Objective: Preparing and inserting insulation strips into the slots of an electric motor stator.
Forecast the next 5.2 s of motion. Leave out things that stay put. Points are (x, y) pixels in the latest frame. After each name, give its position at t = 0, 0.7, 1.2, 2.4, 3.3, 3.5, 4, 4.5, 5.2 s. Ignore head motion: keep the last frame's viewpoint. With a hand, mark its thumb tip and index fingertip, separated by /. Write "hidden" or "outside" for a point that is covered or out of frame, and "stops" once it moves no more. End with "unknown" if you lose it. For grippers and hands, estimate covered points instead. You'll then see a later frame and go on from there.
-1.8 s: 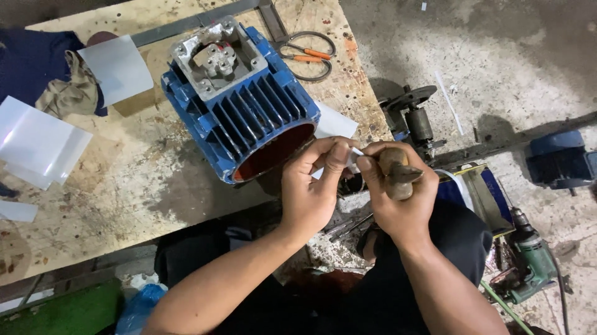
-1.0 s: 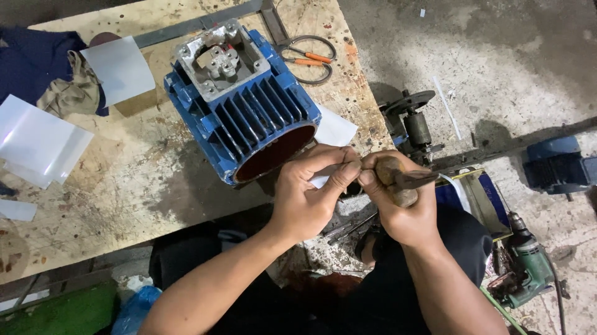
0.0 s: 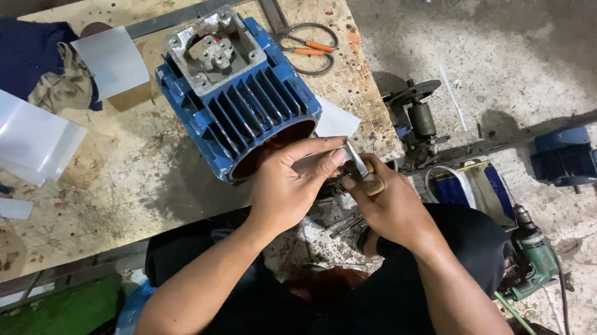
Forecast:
yellow-handled needle-nose pliers: (368, 180) (373, 174) (385, 123) (352, 112) stops
white insulation strip: (322, 157) (318, 153) (317, 148) (366, 161) (370, 163) (355, 153) (370, 155) stops
left hand: (340, 160)/(343, 148) (338, 149)/(336, 135) (334, 138)/(337, 127) (358, 164)/(363, 151) (373, 167)/(378, 150) (354, 145)/(353, 125) (364, 159)/(369, 137) (364, 163)/(365, 146) (363, 167)/(369, 149)
right hand: (345, 183)/(348, 166) (346, 173)/(353, 160) (368, 153)/(389, 113) (367, 156)/(376, 151) (382, 148)/(370, 143) (368, 150)/(373, 117) (370, 153)/(380, 141) (372, 151)/(378, 141) (384, 143)/(373, 134)

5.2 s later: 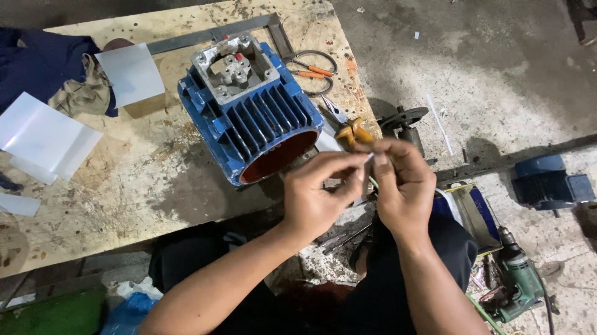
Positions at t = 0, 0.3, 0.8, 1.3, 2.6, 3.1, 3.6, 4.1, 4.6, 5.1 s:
white insulation strip: (368, 163) (359, 175) (345, 167) (340, 169) hidden hidden hidden hidden hidden hidden
left hand: (361, 174)/(366, 157) (354, 164)/(352, 151) (350, 170)/(347, 155) (293, 189)/(272, 193) (285, 201)/(252, 108) (284, 216)/(250, 109) (285, 216)/(250, 110) (285, 218)/(253, 110) (285, 214)/(251, 110) (285, 213)/(252, 110)
right hand: (380, 153)/(370, 145) (358, 168)/(361, 159) (344, 177)/(353, 154) (333, 176)/(339, 163) (263, 168)/(279, 186) (259, 162)/(258, 164) (261, 182)/(258, 165) (262, 173)/(263, 172) (260, 174)/(263, 161) (262, 163)/(263, 164)

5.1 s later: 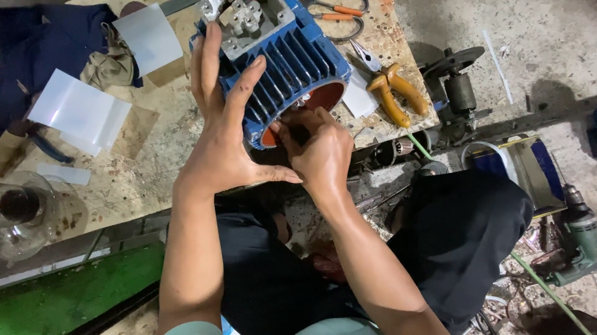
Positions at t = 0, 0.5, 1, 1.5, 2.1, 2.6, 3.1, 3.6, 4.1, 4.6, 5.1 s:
yellow-handled needle-nose pliers: (384, 77) (384, 77) (385, 77) (408, 71) (410, 61) (400, 60) (402, 57) (406, 85) (430, 126) (448, 122) (432, 136)
white insulation strip: hidden hidden hidden hidden hidden hidden hidden (366, 131) (373, 143) (362, 132) (358, 131)
left hand: (310, 177)/(264, 65) (306, 177)/(263, 63) (386, 150)/(408, 140) (390, 150)/(386, 118) (374, 118)/(386, 108) (371, 111)/(384, 100) (377, 118)/(389, 115) (348, 119)/(343, 107) (376, 158)/(365, 98) (368, 124)/(372, 113) (372, 118)/(374, 109)
right hand: (283, 125)/(285, 126) (272, 122)/(293, 118) (384, 105)/(406, 64) (406, 86)/(411, 61) (435, 64)/(420, 46) (420, 71)/(417, 41) (370, 91)/(397, 53) (377, 104)/(379, 61) (376, 155)/(380, 134) (401, 108)/(388, 107) (380, 127)/(395, 143)

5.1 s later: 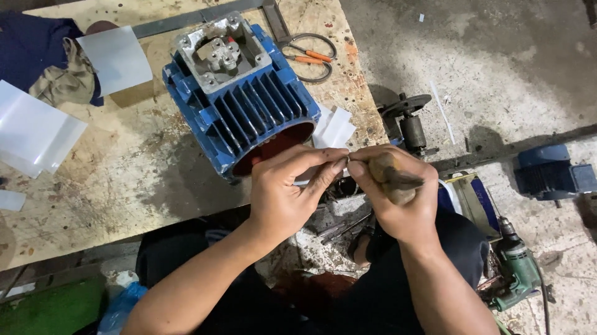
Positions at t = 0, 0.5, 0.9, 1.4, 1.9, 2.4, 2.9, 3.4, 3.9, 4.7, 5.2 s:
yellow-handled needle-nose pliers: (394, 177) (391, 179) (393, 178) (396, 177) (387, 182) (375, 186) (399, 172) (384, 188) (366, 194) (361, 185) (376, 177)
white insulation strip: (328, 168) (333, 170) (332, 162) (331, 165) (324, 169) (317, 163) (331, 175) (329, 173) (309, 164) (311, 168) (337, 168)
left hand: (341, 159)/(343, 150) (351, 161)/(352, 150) (345, 151)/(345, 146) (340, 150)/(344, 147) (347, 157)/(351, 163) (340, 157)/(339, 148) (348, 170)/(353, 159) (348, 167)/(351, 160) (328, 151)/(330, 154) (336, 160)/(338, 154) (345, 160)/(344, 150)
right hand: (348, 166)/(361, 181) (364, 154)/(362, 157) (358, 153)/(358, 169) (351, 156)/(355, 155) (346, 166)/(356, 177) (352, 192)/(346, 184) (356, 176)/(374, 201) (358, 175)/(362, 185) (346, 206)/(344, 194) (347, 177)/(346, 178) (341, 195)/(353, 196)

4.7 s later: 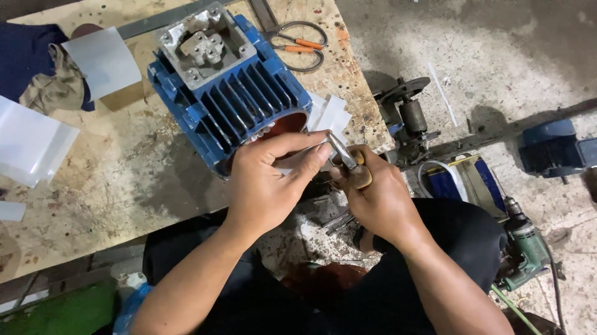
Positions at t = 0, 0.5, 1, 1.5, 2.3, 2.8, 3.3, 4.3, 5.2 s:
yellow-handled needle-nose pliers: (357, 173) (372, 164) (405, 152) (407, 155) (401, 168) (392, 173) (384, 166) (365, 167) (366, 168)
white insulation strip: (304, 159) (329, 157) (350, 171) (337, 165) (333, 169) (333, 168) (318, 160) (306, 150) (308, 163)
left hand: (328, 149)/(330, 143) (337, 148)/(335, 138) (351, 167)/(356, 154) (352, 162)/(355, 156) (352, 162)/(357, 155) (353, 155)/(353, 146) (339, 144)/(343, 144) (325, 140)/(328, 131) (331, 160)/(331, 140)
right hand: (343, 166)/(342, 167) (338, 184)/(350, 185) (360, 147)/(369, 140) (366, 150)/(361, 152) (359, 149)/(359, 153) (368, 151)/(364, 148) (352, 147)/(348, 143) (343, 182)/(344, 177) (336, 163)/(345, 142)

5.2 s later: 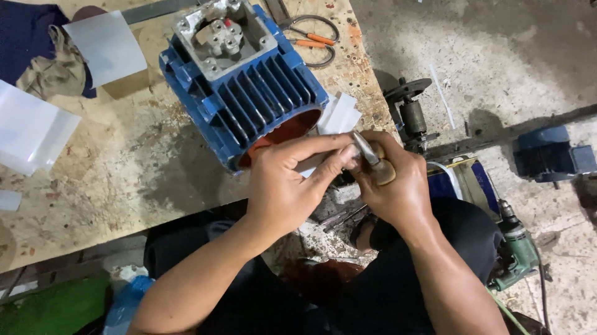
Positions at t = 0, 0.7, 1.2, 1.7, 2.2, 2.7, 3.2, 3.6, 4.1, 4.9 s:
yellow-handled needle-nose pliers: (379, 168) (361, 119) (360, 114) stops
white insulation strip: (322, 161) (344, 151) (353, 149) (360, 149) (364, 154) (342, 142) (358, 146) (362, 147) (368, 153) (353, 160)
left hand: (350, 159)/(349, 139) (335, 130)/(349, 127) (340, 141)/(352, 125) (353, 150)/(360, 133) (355, 153)/(371, 146) (341, 140)/(331, 127) (355, 142)/(359, 124) (355, 145)/(360, 128) (355, 151)/(374, 144) (352, 146)/(355, 131)
right hand: (347, 162)/(358, 141) (361, 130)/(364, 115) (361, 142)/(363, 134) (364, 143)/(369, 133) (371, 142)/(360, 140) (349, 155)/(351, 140) (365, 137)/(373, 125) (361, 135)/(365, 128) (373, 132)/(360, 135) (367, 125)/(365, 109)

